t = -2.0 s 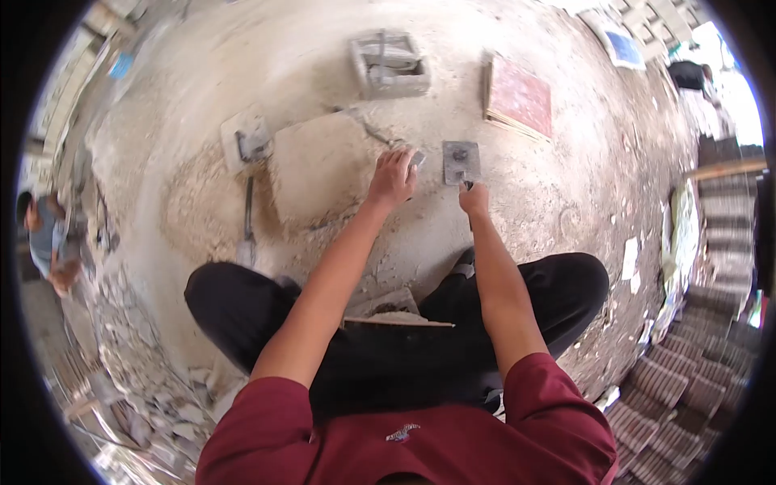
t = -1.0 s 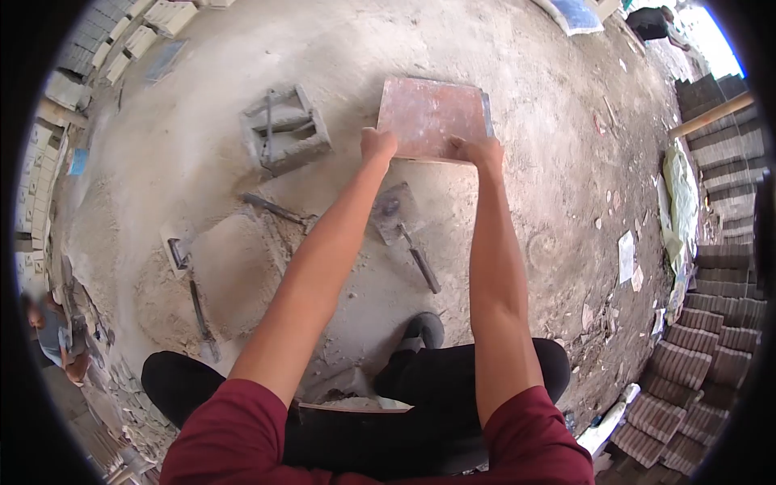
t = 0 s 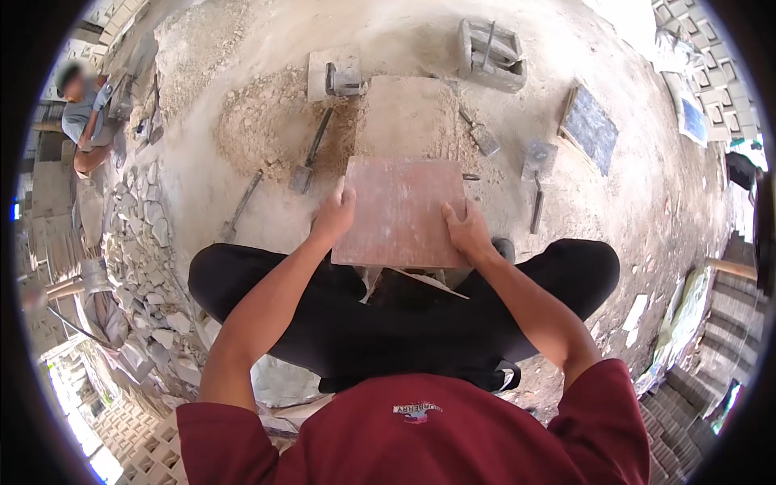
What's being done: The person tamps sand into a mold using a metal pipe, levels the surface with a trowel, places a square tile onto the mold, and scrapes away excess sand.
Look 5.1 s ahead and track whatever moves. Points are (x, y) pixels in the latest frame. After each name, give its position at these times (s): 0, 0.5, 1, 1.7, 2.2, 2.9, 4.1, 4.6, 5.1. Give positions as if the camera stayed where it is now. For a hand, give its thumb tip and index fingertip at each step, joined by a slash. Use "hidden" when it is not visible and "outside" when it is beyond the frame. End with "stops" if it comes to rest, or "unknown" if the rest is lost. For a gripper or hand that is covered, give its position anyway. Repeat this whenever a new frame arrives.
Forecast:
reddish square tile board: (403, 212) (405, 214) (406, 209) (403, 173) (398, 80) (403, 209) (404, 165) (406, 142) (491, 101)
left hand: (352, 187)/(341, 175) (358, 199)/(346, 183) (361, 197)/(346, 181) (360, 164)/(346, 147) (360, 69)/(354, 65) (357, 195)/(343, 174) (355, 145)/(343, 127) (361, 126)/(350, 112) (426, 114)/(410, 98)
right hand: (443, 205)/(456, 198) (444, 216)/(463, 207) (444, 210)/(464, 203) (444, 173)/(463, 168) (439, 65)/(451, 85) (442, 203)/(455, 210) (448, 162)/(458, 175) (445, 125)/(456, 135) (533, 130)/(526, 156)

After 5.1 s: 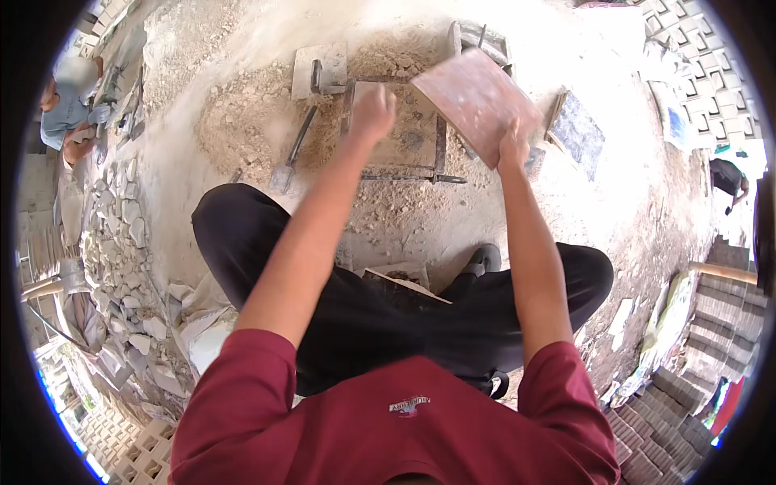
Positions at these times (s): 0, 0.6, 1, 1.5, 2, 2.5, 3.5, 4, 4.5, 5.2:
reddish square tile board: (478, 103) (500, 152) (505, 152) (546, 137) (567, 186) (558, 176) stops
square-bladed trowel with dark handle: (533, 164) (533, 164) (533, 164) (533, 164) (533, 164) (527, 164) (367, 41) (293, 40) (248, 79) (230, 87)
left hand: (411, 114)/(395, 97) (420, 170)/(420, 141) (349, 146)/(328, 128) (465, 157)/(457, 127) (498, 185)/(500, 176) (440, 123)/(438, 108) (354, 92)/(339, 98) (306, 99)/(300, 101) (232, 146)/(226, 163) (232, 139)/(242, 140)
right hand: (520, 132)/(512, 160) (488, 173)/(487, 174) (481, 176)/(485, 181) (544, 160)/(539, 160) (556, 205)/(551, 204) (506, 189)/(511, 198) (385, 65)/(397, 71) (326, 56)/(337, 57) (274, 96)/(285, 96) (269, 106)/(278, 101)

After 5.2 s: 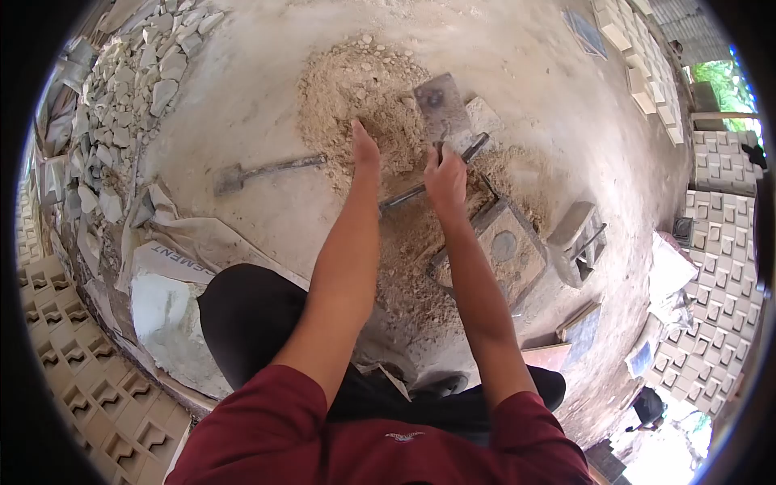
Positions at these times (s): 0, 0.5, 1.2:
square-bladed trowel with dark handle: (441, 114) (409, 140) (520, 246)
left hand: (352, 120)/(355, 123) (357, 114)/(364, 118) (485, 198)/(480, 187)
right hand: (432, 149)/(440, 150) (413, 163)/(414, 176) (522, 297)/(514, 301)

